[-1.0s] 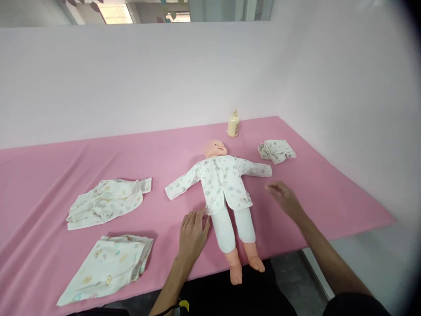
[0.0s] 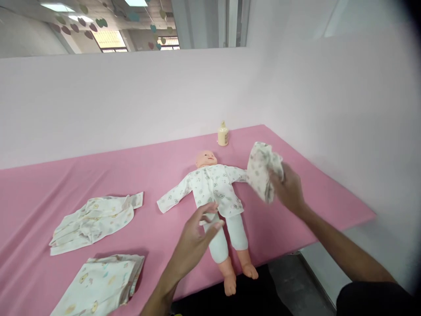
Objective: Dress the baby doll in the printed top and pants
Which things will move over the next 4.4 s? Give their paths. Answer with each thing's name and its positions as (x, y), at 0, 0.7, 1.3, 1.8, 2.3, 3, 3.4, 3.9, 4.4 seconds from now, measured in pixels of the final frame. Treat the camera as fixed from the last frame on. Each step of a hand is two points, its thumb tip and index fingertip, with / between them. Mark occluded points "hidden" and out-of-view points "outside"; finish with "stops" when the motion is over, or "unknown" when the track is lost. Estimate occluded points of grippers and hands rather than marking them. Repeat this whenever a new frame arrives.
white printed baby pants: (264, 170) (228, 221) (242, 228) (226, 221) (219, 215) (218, 213) (221, 245) (219, 267) (218, 270)
left hand: (219, 223)/(216, 207) (178, 207)/(186, 206) (210, 226)/(217, 238) (124, 197)/(138, 218) (182, 191)/(182, 198) (200, 189)/(195, 186) (209, 242)/(212, 237) (209, 268)/(210, 254) (214, 269)/(217, 251)
right hand: (270, 174)/(273, 180) (275, 208)/(273, 208) (266, 222)/(261, 216) (303, 189)/(300, 187) unknown

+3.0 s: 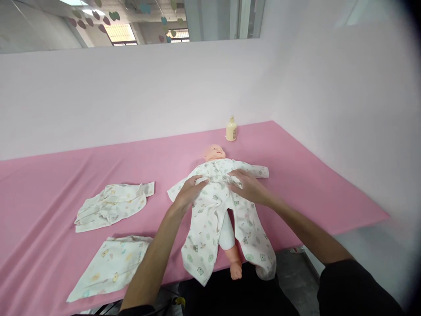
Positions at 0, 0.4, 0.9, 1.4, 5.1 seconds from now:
white printed baby pants: (226, 204) (230, 230) (229, 249) (228, 251) hidden
left hand: (209, 180)/(204, 178) (219, 228)/(221, 224) (218, 250)/(219, 239) (223, 252)/(226, 238) unknown
right hand: (231, 186)/(227, 176) (229, 226)/(228, 213) (243, 256)/(244, 239) (243, 261)/(238, 252) unknown

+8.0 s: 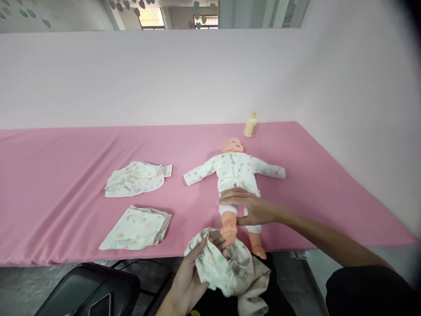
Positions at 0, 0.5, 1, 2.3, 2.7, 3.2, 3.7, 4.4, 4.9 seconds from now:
white printed baby pants: (229, 268) (230, 264) (230, 258) (227, 247) (225, 244) (226, 240) (231, 236) (231, 238) (231, 233)
left hand: (211, 242)/(219, 234) (213, 238)/(225, 223) (216, 232)/(224, 220) (216, 240)/(221, 223) (229, 276)/(223, 238) (218, 262)/(213, 250) (224, 264)/(223, 244) (230, 254)/(225, 249) (234, 251)/(224, 242)
right hand: (234, 223)/(218, 205) (232, 222)/(216, 213) (245, 232)/(235, 227) (240, 250)/(237, 242) (233, 229)/(230, 223) (235, 226)/(230, 222) (239, 222)/(234, 220) (244, 251)/(237, 224) (247, 230)/(237, 223)

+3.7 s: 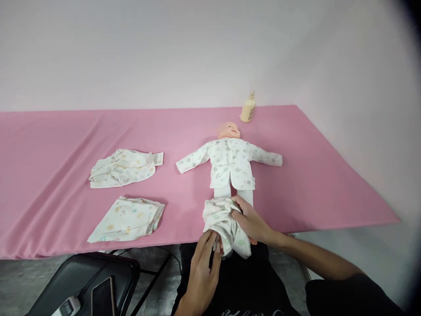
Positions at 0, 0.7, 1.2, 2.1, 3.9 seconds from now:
white printed baby pants: (225, 224) (225, 225) (225, 221) (226, 219) (246, 212)
left hand: (218, 251)/(218, 232) (224, 240)/(220, 235) (228, 237)/(219, 229) (221, 240)/(224, 235) (243, 194)/(240, 193)
right hand: (233, 211)/(228, 208) (238, 237)/(232, 212) (241, 217)/(232, 211) (238, 206)/(232, 198) (282, 240)/(281, 250)

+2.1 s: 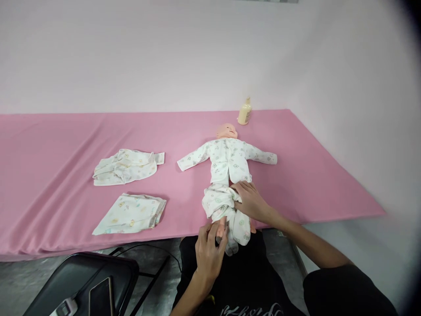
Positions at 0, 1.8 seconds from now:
white printed baby pants: (225, 212) (243, 203)
left hand: (220, 231)/(223, 226) (240, 186)/(238, 186)
right hand: (236, 200)/(231, 192) (276, 227)/(275, 237)

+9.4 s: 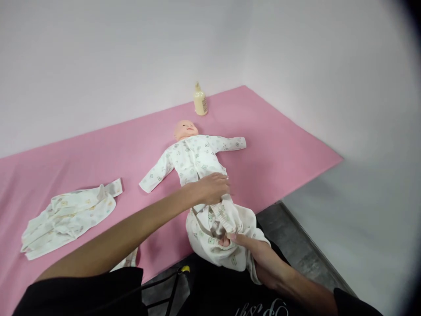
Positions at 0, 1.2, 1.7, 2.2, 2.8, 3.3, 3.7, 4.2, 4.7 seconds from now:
white printed baby pants: (224, 232) (236, 225) (237, 222) (239, 213) (241, 213) (242, 211) (242, 210) (240, 210) (226, 204)
left hand: (218, 194)/(232, 196) (224, 193)/(235, 185) (226, 192)/(236, 184) (227, 197)/(237, 186) (257, 220)/(247, 204) (258, 223)/(247, 194) (259, 218)/(249, 191) (244, 207)/(239, 190) (220, 192)/(223, 181)
right hand: (230, 234)/(224, 237) (260, 208)/(252, 203) (259, 208)/(251, 201) (250, 193)/(241, 192) (249, 195)/(242, 196) (254, 193)/(238, 196) (255, 192)/(239, 195) (256, 201)/(244, 201) (264, 219)/(252, 207)

